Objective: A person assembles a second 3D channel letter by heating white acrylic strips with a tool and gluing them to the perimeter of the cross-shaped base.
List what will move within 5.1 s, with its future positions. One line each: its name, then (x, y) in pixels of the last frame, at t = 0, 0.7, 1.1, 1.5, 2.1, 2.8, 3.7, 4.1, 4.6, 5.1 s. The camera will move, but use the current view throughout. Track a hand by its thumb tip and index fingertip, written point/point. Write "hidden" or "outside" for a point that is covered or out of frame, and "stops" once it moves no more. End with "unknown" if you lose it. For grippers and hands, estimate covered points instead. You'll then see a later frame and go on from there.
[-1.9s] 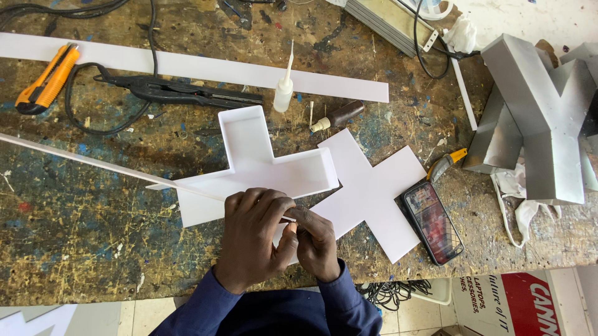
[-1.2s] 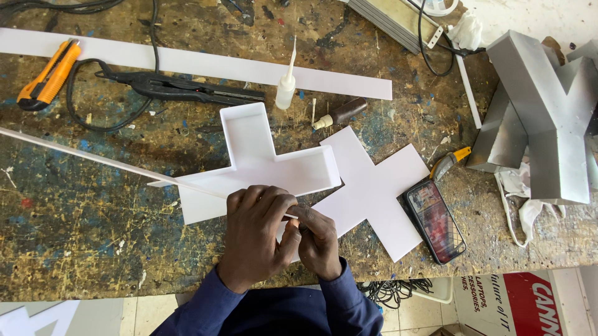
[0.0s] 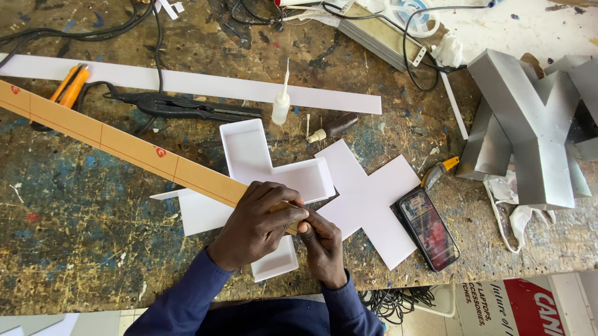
long white acrylic strip: (131, 148) (126, 147) (133, 154) (158, 162) (213, 172) (234, 190) (221, 188) (221, 188) (223, 192) (224, 175)
brown backing paper: (131, 148) (126, 147) (133, 154) (153, 160) (199, 168) (221, 186) (207, 185) (202, 183) (203, 186) (203, 178)
left hand: (294, 216)/(306, 215) (295, 220)/(303, 221) (305, 229)/(325, 231) (323, 217)/(324, 226) (366, 221)/(368, 227) (401, 247)/(399, 250) (387, 239)/(391, 242) (387, 238)/(389, 238) (381, 224)/(382, 225) (317, 180)/(316, 177)
right hand: (300, 226)/(291, 205) (308, 228)/(299, 208) (333, 227)/(317, 214) (366, 225)/(349, 213) (457, 233)/(435, 225) (478, 248)/(453, 257) (458, 241)/(435, 239) (463, 242)/(441, 240) (455, 246)/(432, 224) (456, 236)/(438, 221)

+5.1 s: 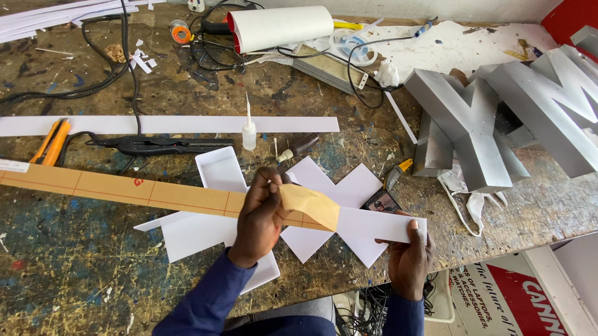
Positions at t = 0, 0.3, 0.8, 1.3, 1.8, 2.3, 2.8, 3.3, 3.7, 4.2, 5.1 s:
long white acrylic strip: (201, 200) (200, 200) (200, 197) (207, 202) (235, 206) (250, 205) (257, 199) (285, 210) (310, 198) (317, 197) (318, 195)
brown backing paper: (178, 196) (177, 197) (176, 194) (175, 196) (183, 182) (158, 199) (152, 190) (178, 212) (188, 200) (154, 184) (158, 192)
left hand: (280, 187)/(278, 184) (262, 205)/(266, 206) (336, 217)/(322, 215) (315, 200)/(303, 215) (161, 169)/(165, 159) (138, 186)/(132, 198) (250, 196)/(245, 202) (254, 195)/(243, 215) (145, 186)/(155, 186) (89, 163)/(80, 164) (229, 194)/(223, 210)
right hand: (413, 224)/(398, 214) (411, 224)/(394, 213) (414, 223)/(391, 210) (339, 222)/(336, 208) (340, 216)/(335, 204) (354, 213)/(351, 204) (371, 209)/(363, 193) (288, 213)/(289, 194) (317, 199)/(317, 184) (351, 199)/(352, 183) (340, 195)/(353, 171)

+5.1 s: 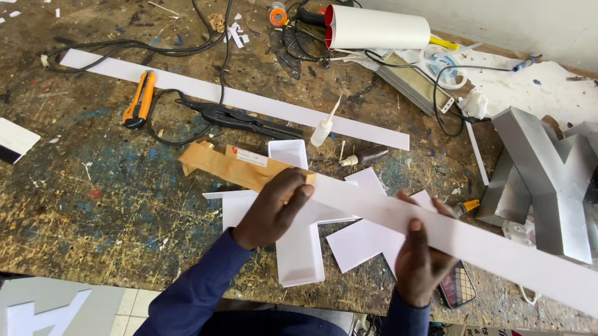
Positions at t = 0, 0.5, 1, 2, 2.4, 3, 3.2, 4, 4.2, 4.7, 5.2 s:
long white acrylic strip: (397, 217) (374, 200) (351, 194) (376, 213) (377, 209) (381, 211) (381, 207) (319, 202) (244, 196) (245, 209) (221, 193)
brown backing paper: (245, 169) (209, 155) (161, 137) (176, 152) (202, 159) (180, 191) (199, 205) (128, 12) stops
white cross-shaped letter with side walls: (297, 224) (297, 224) (297, 224) (297, 224) (297, 224) (297, 224) (297, 224) (297, 224) (297, 224) (297, 224) (294, 211)
left hand: (309, 190)/(297, 203) (138, 132)/(150, 123) (54, 105)/(71, 109) (149, 138)/(136, 131) (210, 169)/(206, 142) (179, 176)/(179, 194) (207, 211)/(205, 210) (239, 221)/(247, 187) (189, 214)/(196, 175) (252, 216)/(295, 194) (193, 209)/(227, 185)
right hand: (416, 223)/(436, 202) (436, 222)/(448, 205) (443, 229)/(460, 210) (451, 230)/(467, 207) (440, 228)/(459, 207) (432, 229)/(447, 208) (433, 226)/(448, 204) (335, 207)/(336, 176) (383, 196)/(377, 181) (311, 204)/(301, 193) (338, 204)/(341, 191)

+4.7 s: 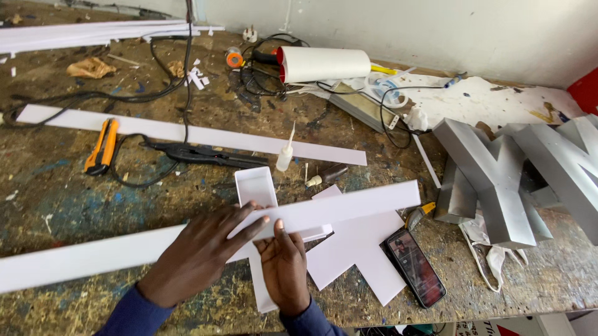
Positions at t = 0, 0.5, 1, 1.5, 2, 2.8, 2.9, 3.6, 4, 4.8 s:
long white acrylic strip: (215, 235) (191, 223) (183, 234) (150, 240) (104, 269) (73, 236) (79, 225) (71, 216) (88, 244) (119, 233)
white cross-shaped letter with side walls: (262, 229) (267, 231) (232, 233) (237, 232) (237, 232) (231, 245) (233, 251) (247, 256) (261, 257) (275, 255)
left hand: (223, 241)/(261, 215) (164, 244)/(196, 215) (135, 259)/(177, 226) (126, 258)/(150, 234) (210, 250)/(225, 229) (219, 186)/(238, 179) (221, 192)/(244, 183) (225, 198)/(235, 191) (222, 203)/(236, 192) (232, 199)/(236, 193)
right hand: (278, 222)/(268, 213) (306, 220)/(308, 207) (285, 238)/(281, 228) (314, 234)/(322, 213) (258, 231)/(267, 231) (268, 226)/(270, 216) (270, 233)/(273, 223) (280, 231)/(278, 221) (285, 218)/(283, 209) (260, 190)/(259, 183)

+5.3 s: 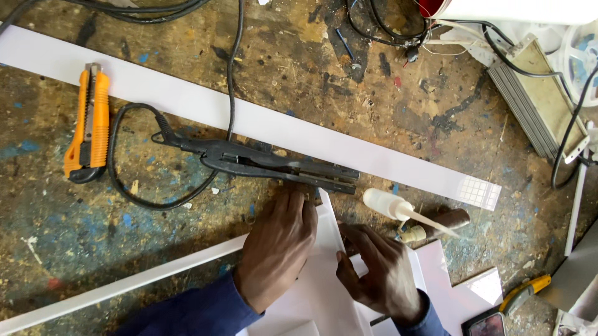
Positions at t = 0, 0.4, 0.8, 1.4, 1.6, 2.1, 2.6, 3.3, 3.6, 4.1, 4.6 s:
long white acrylic strip: (154, 274) (197, 257) (219, 248) (231, 236) (231, 234) (233, 233) (206, 248) (175, 267) (162, 275) (146, 278) (194, 265)
clear glue bottle with long nozzle: (387, 204) (387, 204) (387, 204) (387, 204) (387, 204) (387, 204) (387, 204) (411, 216) (419, 277) (408, 301) (372, 215)
left hand: (294, 223)/(303, 216) (305, 212)/(305, 208) (312, 212)/(306, 221) (315, 197)/(309, 212) (314, 196)/(309, 203) (318, 196)/(310, 201) (310, 207)/(310, 198) (297, 218)/(306, 214) (293, 221)/(307, 209) (299, 215)/(304, 210) (302, 223)/(309, 208)
right hand: (342, 250)/(338, 230) (338, 240)/(336, 225) (342, 245)/(341, 232) (338, 231)/(337, 222) (336, 219)/(335, 213) (337, 225)/(335, 218) (342, 237)/(342, 222) (395, 227)/(413, 195) (395, 287)/(437, 266) (400, 322)/(417, 292) (372, 236)/(374, 212)

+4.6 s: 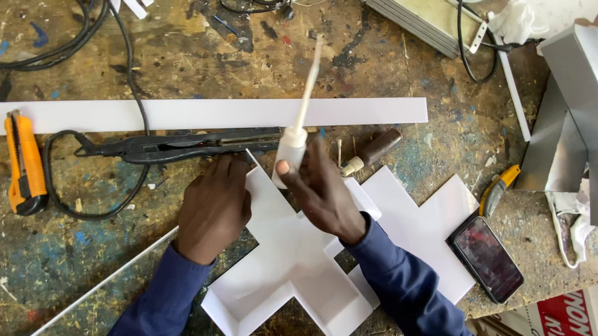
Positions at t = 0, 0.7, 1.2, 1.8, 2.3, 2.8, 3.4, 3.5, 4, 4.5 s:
long white acrylic strip: (140, 256) (114, 277) (108, 281) (98, 287) (96, 286) (96, 284) (103, 284) (102, 283) (96, 287) (97, 287)
clear glue bottle with long nozzle: (290, 156) (281, 157) (323, 184) (320, 244) (301, 245) (296, 247) (294, 247) (296, 248) (313, 252) (314, 252)
right hand: (285, 169)/(291, 153) (277, 167)/(277, 160) (314, 201)/(323, 166) (306, 254)/(330, 247) (290, 252)/(306, 247) (287, 256)/(302, 250) (286, 258)/(301, 251) (287, 258)/(303, 251) (299, 260)/(323, 259) (301, 258)/(322, 259)

